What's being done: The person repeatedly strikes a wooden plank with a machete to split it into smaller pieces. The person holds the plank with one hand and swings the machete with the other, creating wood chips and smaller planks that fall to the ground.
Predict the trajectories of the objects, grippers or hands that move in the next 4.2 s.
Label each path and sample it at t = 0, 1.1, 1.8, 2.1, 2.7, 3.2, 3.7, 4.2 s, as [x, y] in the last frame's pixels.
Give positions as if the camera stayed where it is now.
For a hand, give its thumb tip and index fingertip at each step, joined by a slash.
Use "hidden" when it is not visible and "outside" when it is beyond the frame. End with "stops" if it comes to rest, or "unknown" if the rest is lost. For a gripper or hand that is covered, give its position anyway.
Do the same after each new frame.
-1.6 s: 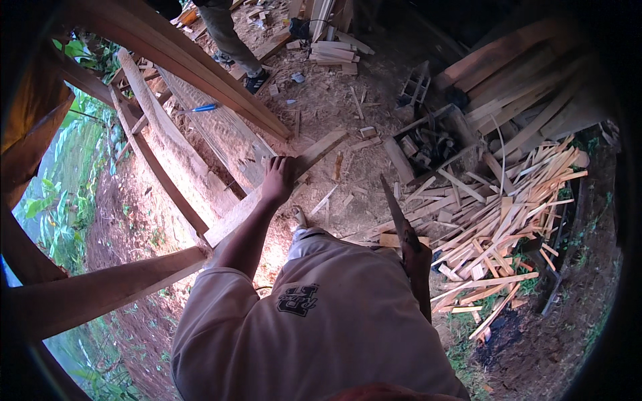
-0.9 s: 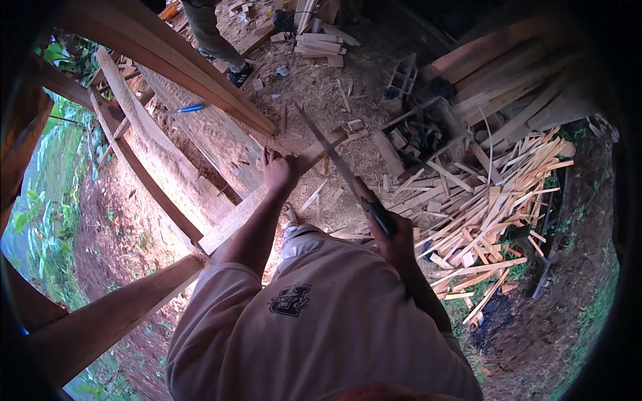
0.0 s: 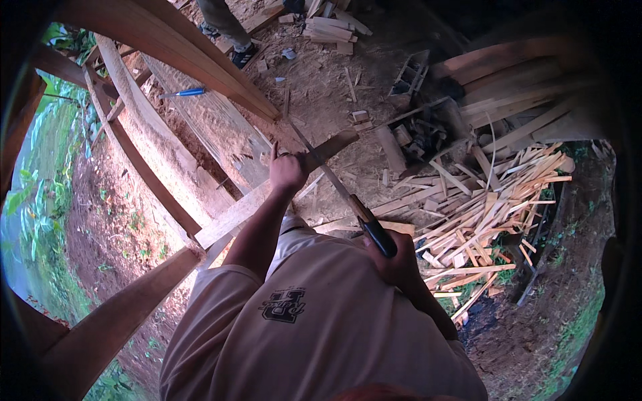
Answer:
hand saw with black handle: [350, 200] [359, 205] [316, 157] [348, 196] [324, 164] [325, 167] [359, 210] [360, 201]
right hand: [367, 242]/[371, 240] [382, 257]/[392, 259] [329, 188]/[339, 194] [369, 238]/[378, 240] [342, 200]/[350, 204] [341, 204]/[346, 176] [375, 260]/[382, 231] [378, 248]/[391, 250]

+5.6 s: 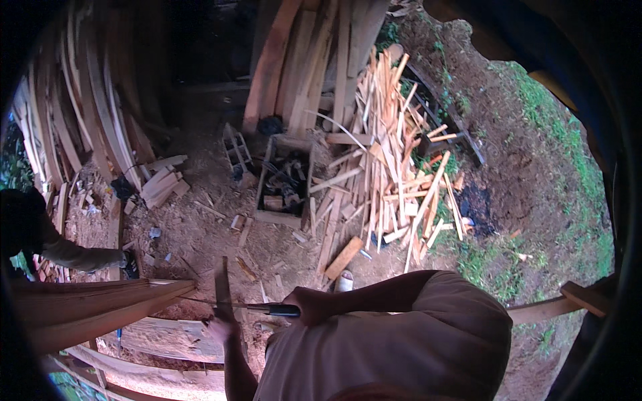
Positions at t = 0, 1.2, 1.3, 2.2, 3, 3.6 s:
hand saw with black handle: [246, 306] [218, 305] [222, 302] [253, 306] stops
right hand: [286, 322]/[289, 315] [249, 313]/[255, 306] [254, 310]/[261, 303] [293, 316]/[303, 307] stops

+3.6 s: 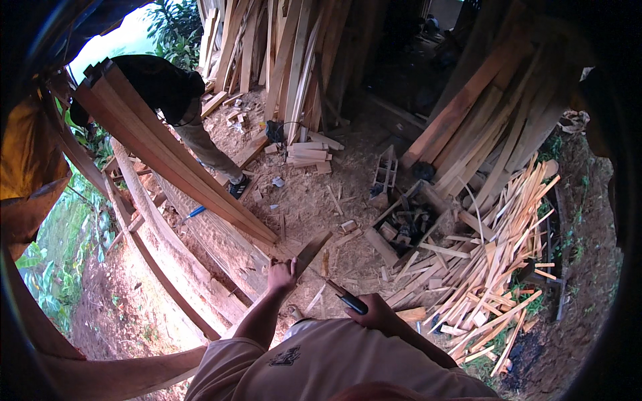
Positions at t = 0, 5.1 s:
left hand: [295, 260]/[291, 265] [301, 255]/[299, 250]

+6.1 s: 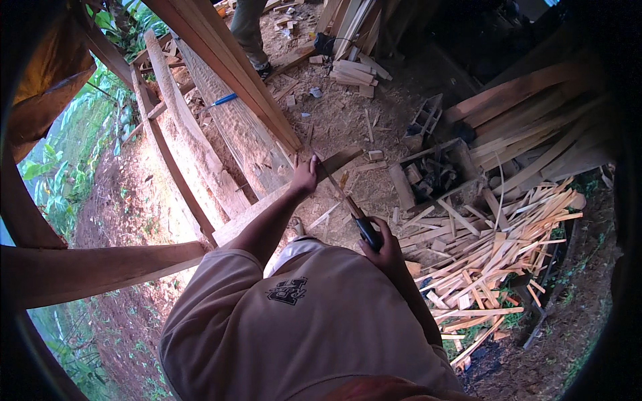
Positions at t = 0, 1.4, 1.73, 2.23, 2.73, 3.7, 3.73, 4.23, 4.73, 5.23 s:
hand saw with black handle: [347, 200] [333, 188] [359, 221] [339, 191] [368, 235] [356, 222] [351, 214] [363, 226] [330, 188] [368, 236]
left hand: [316, 166]/[316, 162] [314, 185]/[310, 176] stops
right hand: [361, 243]/[369, 219] [337, 204]/[344, 208] [371, 243]/[378, 247] [350, 211]/[358, 214] [386, 257]/[393, 260] [371, 246]/[379, 251] [366, 236]/[375, 241] [376, 246]/[387, 254] [341, 205]/[350, 214] [382, 260]/[393, 265]

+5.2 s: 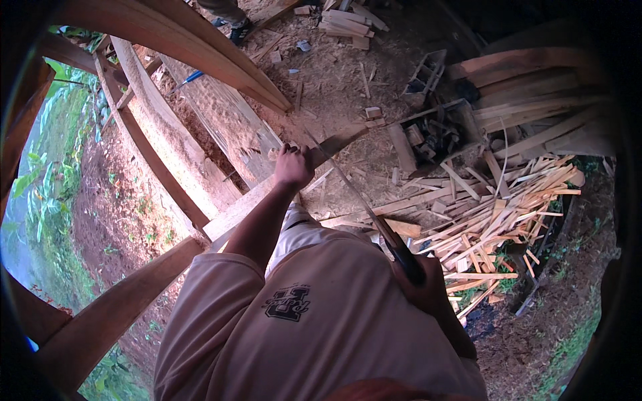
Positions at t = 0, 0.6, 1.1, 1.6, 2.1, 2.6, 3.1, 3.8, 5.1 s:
hand saw with black handle: [371, 214] [348, 187] [320, 150] [371, 206] [332, 159] [324, 158] [350, 187] [325, 161] [349, 191]
left hand: [308, 160]/[306, 154] [307, 155]/[302, 151] [307, 156]/[302, 155] [307, 151]/[306, 149] [310, 156]/[309, 147] [307, 159]/[303, 141] [305, 153]/[300, 143] stops
right hand: [391, 265]/[401, 268] [362, 235]/[372, 240] [333, 188]/[342, 191] [393, 254]/[402, 257] [353, 197]/[364, 204] [348, 196]/[359, 202] [371, 231]/[382, 234] [346, 204]/[357, 209] [372, 236]/[381, 237]

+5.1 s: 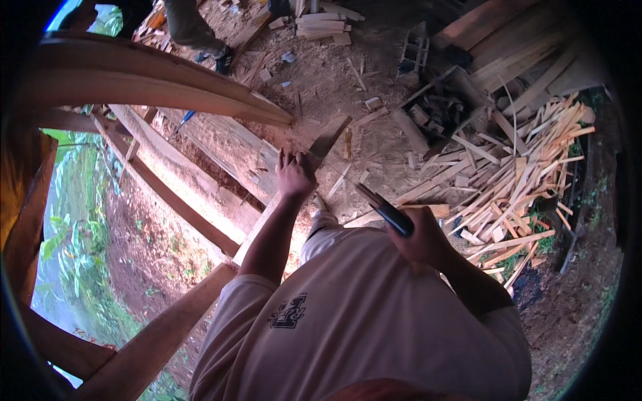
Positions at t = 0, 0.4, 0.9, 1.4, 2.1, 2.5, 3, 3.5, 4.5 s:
hand saw with black handle: [356, 186] [320, 160] [352, 187] [350, 181] [328, 161] [376, 198] [368, 184] [459, 223] [451, 214]
long narrow wooden plank: [285, 192] [283, 197] [284, 198] [285, 196] [285, 197] [285, 196] [276, 211] [272, 203] [292, 174]
right hand: [388, 225]/[398, 225] [343, 192]/[355, 194] [382, 231]/[394, 229] [378, 218]/[389, 219] [354, 196]/[366, 196] [408, 240]/[421, 242] [393, 208]/[399, 212] [453, 239]/[455, 244] [452, 239]/[455, 243]

